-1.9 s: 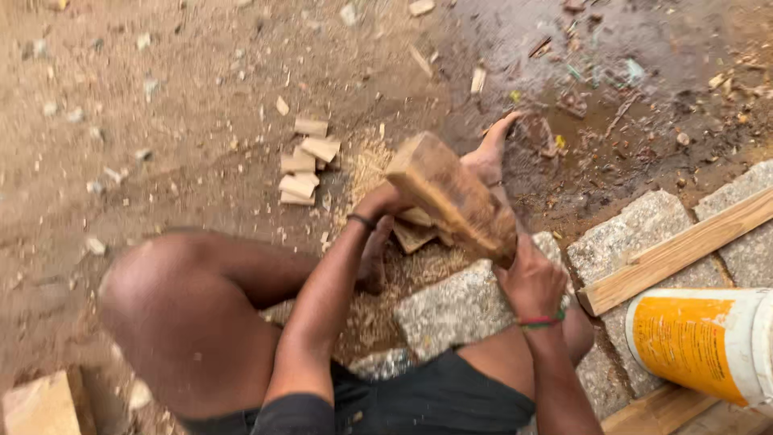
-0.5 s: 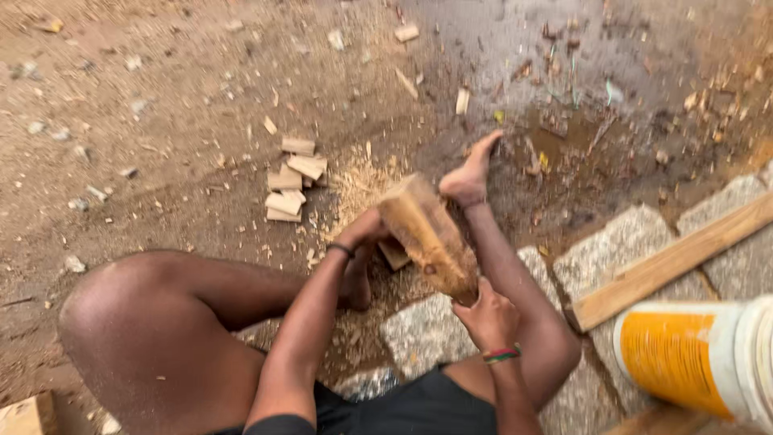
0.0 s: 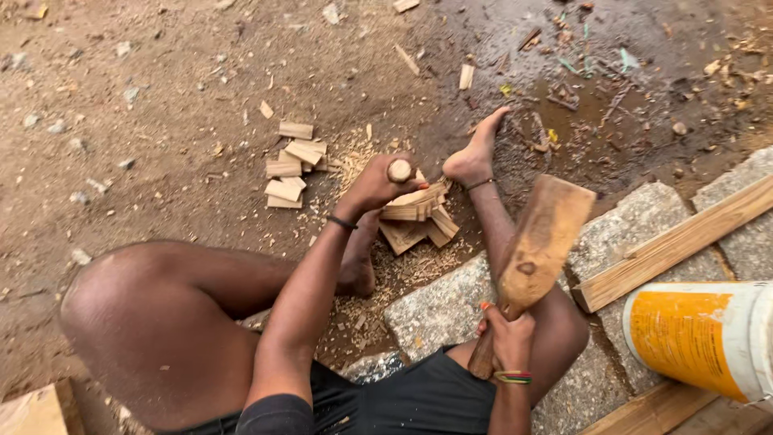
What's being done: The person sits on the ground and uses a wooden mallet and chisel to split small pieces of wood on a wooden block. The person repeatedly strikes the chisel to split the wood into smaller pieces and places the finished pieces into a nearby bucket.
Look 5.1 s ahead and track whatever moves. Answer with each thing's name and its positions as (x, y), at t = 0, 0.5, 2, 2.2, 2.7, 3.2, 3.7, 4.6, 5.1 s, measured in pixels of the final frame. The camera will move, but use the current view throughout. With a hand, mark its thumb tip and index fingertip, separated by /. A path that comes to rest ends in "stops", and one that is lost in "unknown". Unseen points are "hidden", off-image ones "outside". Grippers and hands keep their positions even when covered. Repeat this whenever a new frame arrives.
wooden mallet: (527, 271) (500, 272) (464, 219) (505, 201) (457, 224) (443, 230) (454, 301) (380, 333) (380, 333)
chisel with round wooden handle: (400, 173) (407, 186) hidden (400, 187) (388, 176) (375, 163) (360, 147) (315, 198) (337, 197)
left hand: (424, 188)/(411, 179) (423, 202)/(417, 189) (415, 197)/(411, 156) (417, 201)/(409, 194) (402, 195)/(403, 174) (400, 200)/(394, 177) (393, 143)/(380, 143) (345, 192)/(338, 191) (356, 172)/(345, 179)
right hand: (484, 303)/(487, 306) (469, 313)/(477, 309) (479, 267)/(504, 225) (488, 255)/(519, 242) (473, 275)/(500, 259) (459, 279)/(483, 262) (480, 221)/(497, 213) (379, 285)/(397, 222) (370, 264)/(375, 250)

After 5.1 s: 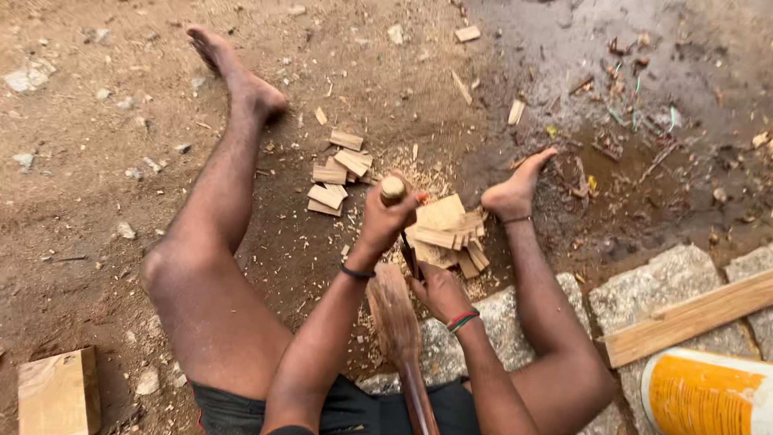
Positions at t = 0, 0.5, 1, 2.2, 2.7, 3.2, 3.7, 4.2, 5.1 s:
chisel with round wooden handle: (397, 213) (344, 185) (432, 245) (431, 233) (411, 220) (414, 217) (424, 226) (472, 275) (552, 331)
small split wood piece: hidden (429, 317) (473, 289) (520, 280) (484, 268) (561, 99) stops
small split wood piece: hidden hidden hidden (464, 249) (433, 234) (446, 235) (474, 244) (542, 264) (615, 338)
left hand: (420, 193)/(408, 197) (350, 151)/(345, 162) (460, 251)/(475, 226) (460, 244)/(448, 238) (428, 213)/(420, 214) (433, 221)/(424, 222) (448, 237)/(440, 229) (507, 285)/(507, 281) (571, 349)/(581, 324)
right hand: (411, 280)/(416, 266) (426, 324)/(415, 323) (496, 292)/(467, 311) (546, 269)/(525, 260) (508, 263)/(488, 269) (433, 266)/(433, 245) (479, 260)/(484, 241) (548, 265)/(541, 242) (642, 361)/(627, 320)

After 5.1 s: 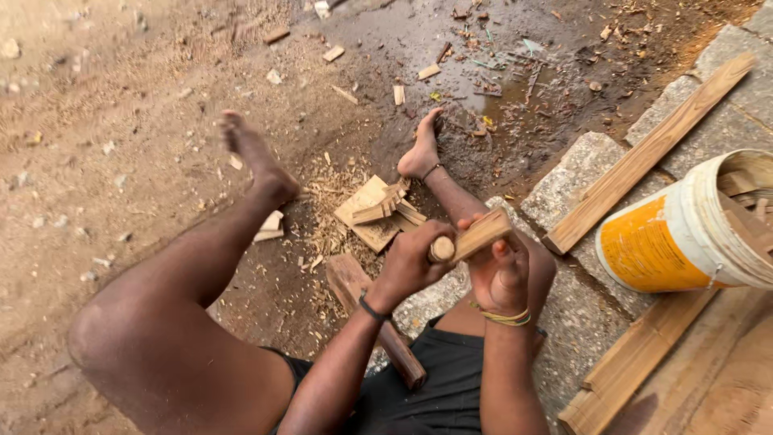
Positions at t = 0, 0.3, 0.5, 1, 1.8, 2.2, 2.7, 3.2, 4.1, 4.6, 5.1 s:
chisel with round wooden handle: (437, 250) (444, 248) (442, 251) (267, 221) (253, 215) (244, 222) (244, 223) (241, 224) (256, 226) (250, 226) (243, 227)
small split wood piece: (481, 234) (476, 236) (473, 238) (392, 243) hidden hidden hidden hidden hidden hidden hidden
small split wood piece: hidden hidden hidden hidden hidden (384, 219) (344, 212) (286, 215) stops
small split wood piece: hidden hidden hidden hidden hidden hidden hidden hidden (385, 216) (378, 211) (315, 213)
left hand: (458, 259)/(453, 235) (463, 257)/(458, 233) (461, 258)/(458, 232) (284, 210)/(275, 210) (266, 199)/(260, 204) (257, 205)/(252, 211) (256, 206)/(250, 212) (251, 208)/(246, 214) (268, 211)/(262, 213) (262, 211)/(258, 216) (254, 213)/(251, 220)
right hand: (499, 241)/(485, 217) (474, 251)/(481, 218) (456, 250)/(468, 222) (380, 255)/(397, 245) (371, 226)/(377, 195) (381, 229)/(389, 214) (337, 216)/(350, 206) (373, 213)/(377, 202) (394, 231)/(394, 204) (380, 223)/(387, 205) (353, 220)/(361, 202)

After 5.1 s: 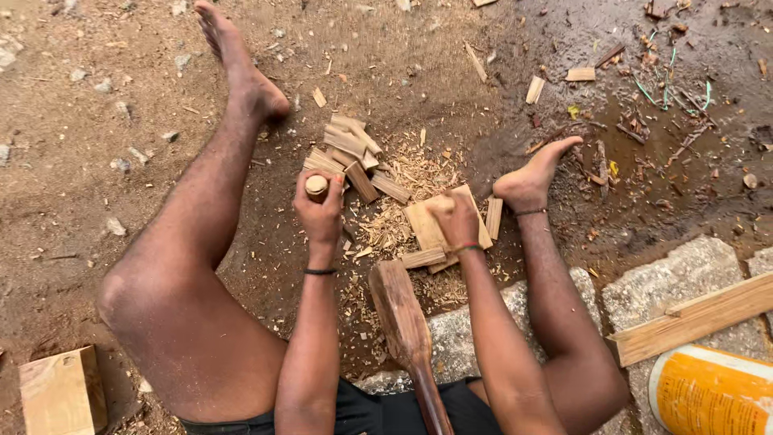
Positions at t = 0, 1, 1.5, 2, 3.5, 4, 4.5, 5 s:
chisel with round wooden handle: (318, 188) (330, 192) (325, 190) (313, 192) (341, 199) (343, 199) (329, 196) (338, 191)
small split wood piece: (440, 204) (349, 139) (349, 139) (349, 139) hidden hidden hidden hidden
small split wood piece: (423, 257) (424, 272) (442, 217) (314, 130) stops
small split wood piece: (494, 217) (494, 217) (494, 217) (494, 217) (491, 217) (484, 264) (452, 284) (445, 274)
left hand: (335, 177)/(328, 182) (348, 181)/(340, 185) (341, 176)/(333, 180) (330, 178)/(322, 180) (360, 188)/(351, 189) (364, 182)/(352, 185) (351, 186)/(343, 189) (358, 182)/(350, 183)
right hand: (429, 207)/(445, 190) (426, 288)/(429, 263) (430, 227)/(442, 217) (396, 210)/(413, 190) (488, 224)/(499, 227) (475, 276)/(481, 266) (461, 285)/(465, 279) (455, 279)/(461, 273)

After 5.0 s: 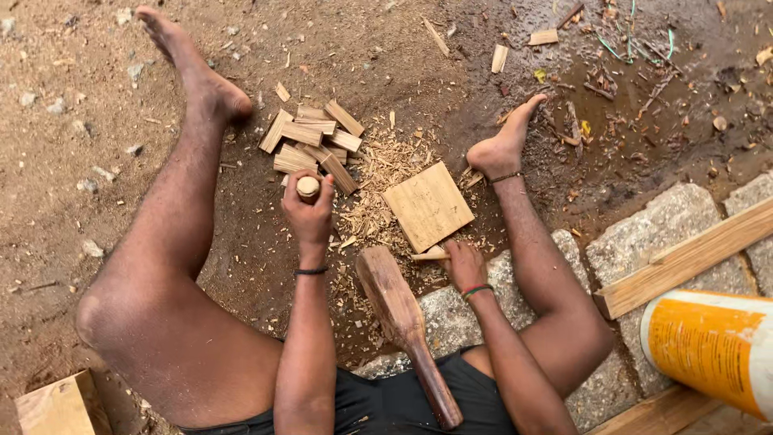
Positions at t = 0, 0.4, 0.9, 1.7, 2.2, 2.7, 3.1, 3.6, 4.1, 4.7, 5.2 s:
chisel with round wooden handle: (308, 188) (308, 188) (305, 189) (297, 188) (277, 185) (304, 186) (333, 195) (359, 198) (363, 197) (362, 196) (398, 188)
small split wood piece: (430, 256) (432, 252) (441, 237) (443, 219) (423, 121) (339, 151) hidden hidden hidden hidden hidden
small split wood piece: (443, 257) (441, 256) (438, 255) (457, 188) hidden hidden hidden hidden hidden hidden hidden
thick wood block: hidden hidden hidden hidden hidden hidden hidden hidden hidden outside (756, 304)
left hand: (326, 176)/(319, 179) (327, 174)/(320, 176) (324, 175)/(317, 180) (318, 174)/(310, 178) (294, 170)/(289, 175) (324, 176)/(316, 177) (362, 185)/(351, 184) (383, 195)/(374, 196) (383, 197)/(374, 193) (382, 192)/(375, 188) (426, 185)/(418, 179)
right hand: (442, 260)/(448, 253) (443, 259)/(441, 249) (437, 244)/(452, 238) (451, 199)/(438, 206) (417, 137)/(410, 142) (420, 172)/(423, 159) (586, 349)/(571, 342) outside outside outside outside

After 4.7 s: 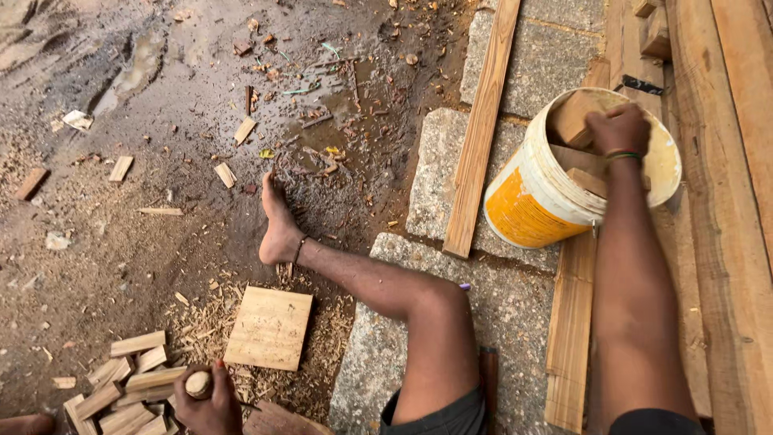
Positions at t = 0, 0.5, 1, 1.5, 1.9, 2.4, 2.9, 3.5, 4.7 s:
wooden mallet: (296, 428) (296, 428) (296, 428) (296, 428) (296, 428) (296, 428) (296, 428) (296, 428) outside
chisel with round wooden handle: (201, 385) (182, 376) (129, 407) (135, 331) (175, 286) (192, 303) (194, 295) (215, 286) (246, 264)
thick wood block: (582, 118) (488, 194) (332, 260) (304, 258) (296, 292) (295, 288) (284, 278) hidden hidden
left hand: (216, 364)/(209, 367) (207, 348)/(195, 352) (154, 368)/(133, 377) (165, 298)/(137, 307) (197, 265)/(175, 269) (210, 282)/(197, 285) (212, 274)/(197, 276) (231, 267)/(213, 268) (273, 259)/(259, 257)
right hand: (593, 116)/(612, 114) (514, 198)/(517, 163) (356, 266)/(351, 231) (318, 271)/(321, 250) (303, 314)/(306, 275) (291, 280)/(306, 267) (257, 222)/(279, 177) (266, 265)/(277, 259) outside

